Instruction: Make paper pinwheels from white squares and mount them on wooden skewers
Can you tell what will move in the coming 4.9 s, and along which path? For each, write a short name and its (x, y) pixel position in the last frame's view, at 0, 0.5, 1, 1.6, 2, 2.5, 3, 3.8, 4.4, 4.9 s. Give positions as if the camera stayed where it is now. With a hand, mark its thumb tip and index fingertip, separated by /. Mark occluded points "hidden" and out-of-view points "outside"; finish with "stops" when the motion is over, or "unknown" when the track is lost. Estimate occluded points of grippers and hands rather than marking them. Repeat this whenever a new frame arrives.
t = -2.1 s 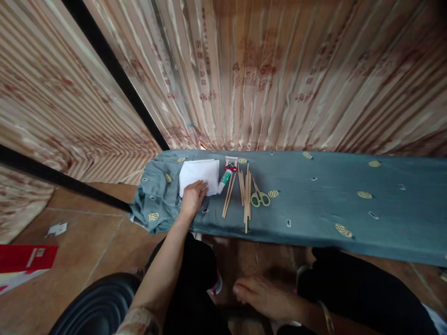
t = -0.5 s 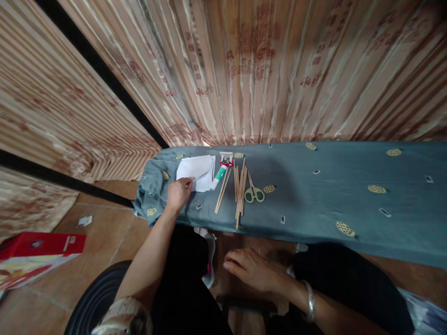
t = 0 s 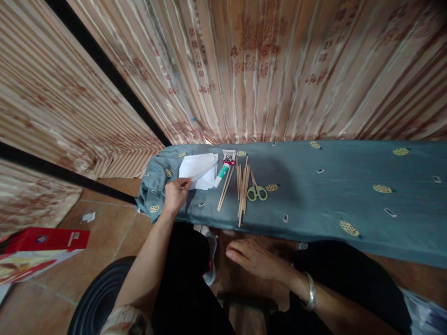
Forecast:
white paper square: (198, 167) (237, 163) (250, 160) (282, 184) (286, 188) (284, 194) (287, 203) (284, 198) stops
green-handled scissors: (256, 189) (254, 190) (244, 189) (246, 189) (241, 180) (237, 186) stops
bunch of wooden skewers: (240, 186) (240, 186) (226, 206) (232, 188) (230, 181) (225, 184) stops
left hand: (190, 181)/(192, 182) (222, 171)/(226, 171) (238, 170)/(241, 170) (274, 204)/(279, 198) (245, 197)/(253, 186) (256, 211)/(267, 198) (266, 216)/(273, 215) (266, 211)/(278, 200) (269, 207)/(271, 188) (265, 203)/(267, 190)
right hand: (227, 251)/(228, 261) (254, 200)/(256, 184) (239, 200)/(239, 187) (291, 206)/(283, 197) (306, 208)/(294, 196) (300, 219)/(296, 205) (301, 226)/(295, 212) (298, 204)/(297, 203) (292, 203)/(293, 204) (299, 208)/(302, 213)

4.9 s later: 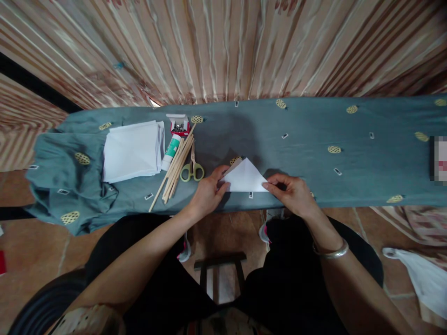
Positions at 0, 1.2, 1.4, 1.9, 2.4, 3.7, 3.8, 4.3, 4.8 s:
right hand: (263, 184)/(265, 188) (258, 176)/(259, 178) stops

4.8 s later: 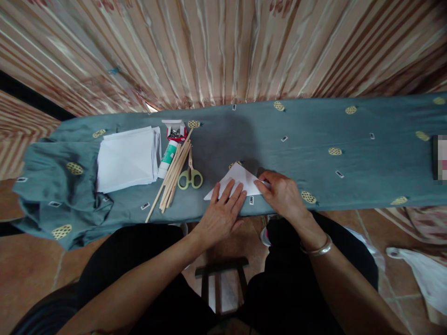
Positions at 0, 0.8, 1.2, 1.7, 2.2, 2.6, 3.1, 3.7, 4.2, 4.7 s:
white paper square: (237, 180) (240, 181) (239, 184) (238, 185) (238, 184) (239, 184) (244, 179) (251, 187) (250, 190) (247, 195)
left hand: (243, 220)/(246, 194) (236, 220)/(239, 194) (216, 224)/(219, 199) (208, 222)/(212, 201) (203, 219)/(207, 203) (202, 209)/(205, 195) (217, 195)/(226, 174) (241, 200)/(249, 206) (222, 202)/(230, 203) (227, 213)/(231, 204)
right hand: (256, 180)/(258, 184) (271, 189)/(278, 171) (279, 190)/(278, 171) (257, 193)/(258, 174) (268, 192)/(269, 175) (277, 190)/(274, 177) (271, 191)/(272, 191) (272, 198)/(258, 192) (276, 194)/(266, 186) (270, 205)/(259, 196)

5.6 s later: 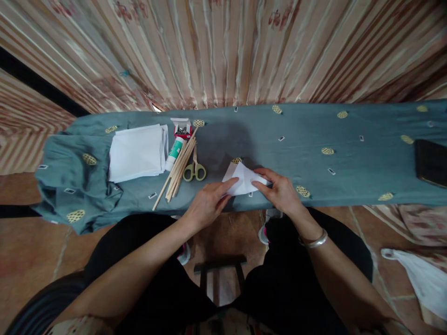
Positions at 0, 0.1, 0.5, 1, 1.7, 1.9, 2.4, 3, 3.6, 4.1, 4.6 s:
white paper square: (242, 180) (242, 179) (240, 179) (238, 179) (239, 178) (239, 179) (238, 178) (236, 180) (234, 180) (234, 175) (240, 180)
left hand: (229, 196)/(237, 181) (229, 194)/(236, 186) (227, 193)/(232, 187) (223, 190)/(228, 183) (221, 189)/(226, 184) (220, 190)/(226, 184) (220, 190)/(225, 186) (220, 191)/(225, 186) (221, 189)/(222, 186) (240, 210)/(241, 188) (220, 215)/(230, 196)
right hand: (254, 182)/(253, 172) (253, 182)/(252, 173) (251, 180)/(251, 171) (249, 176)/(250, 170) (248, 175)/(249, 170) (248, 175)/(249, 171) (248, 176)/(249, 168) (248, 182)/(240, 174) (240, 184)/(238, 175) (242, 184)/(239, 174) (268, 180)/(262, 168)

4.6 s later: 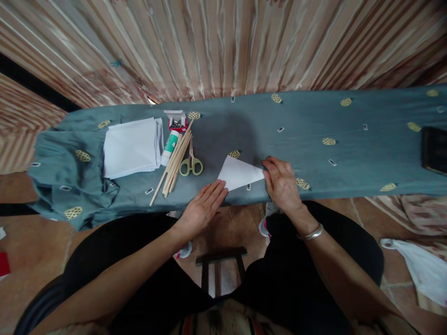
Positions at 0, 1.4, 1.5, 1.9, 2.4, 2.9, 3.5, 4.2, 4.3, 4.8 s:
white paper square: (237, 173) (246, 196) (242, 192) (223, 184) (164, 161) (137, 161) (175, 137) (219, 124) (226, 126) (228, 134)
green-handled scissors: (191, 162) (191, 162) (191, 162) (191, 162) (220, 166) (208, 167) (242, 183) (257, 170) (256, 169) (253, 157)
left hand: (217, 210)/(228, 190) (219, 193)/(219, 172) (225, 203)/(225, 176) (207, 199)/(221, 203) (164, 180)/(166, 180) (132, 177)/(132, 172) (176, 156)/(176, 153) (220, 147)/(215, 140) (225, 148)/(220, 143) (231, 150)/(226, 145)
right hand: (266, 172)/(260, 161) (257, 175)/(258, 173) (254, 173)/(256, 169) (243, 173)/(246, 169) (212, 169)/(205, 157) (204, 179)/(206, 176) (241, 189)/(241, 178) (253, 173)/(251, 167) (251, 167)/(249, 161) (239, 153)/(247, 151)

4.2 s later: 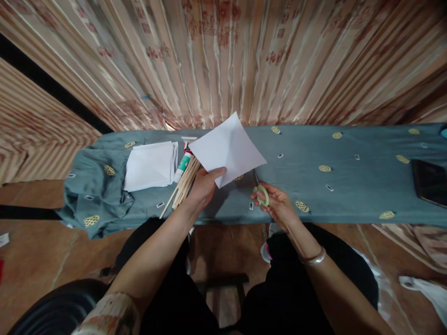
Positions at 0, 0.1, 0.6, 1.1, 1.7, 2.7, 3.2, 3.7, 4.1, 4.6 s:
white paper square: (228, 151) (235, 153) (235, 159) (207, 140) hidden (216, 150) (217, 149) (217, 149) (217, 150) hidden
green-handled scissors: (261, 191) (259, 190) (257, 179) (241, 203) (238, 202) stops
left hand: (228, 169)/(225, 163) (233, 171)/(229, 166) (238, 172)/(234, 168) (208, 156)/(201, 152) unknown
right hand: (256, 193)/(255, 187) (255, 188)/(253, 182) (244, 175)/(252, 173) (236, 205)/(231, 202) (231, 205)/(227, 201) stops

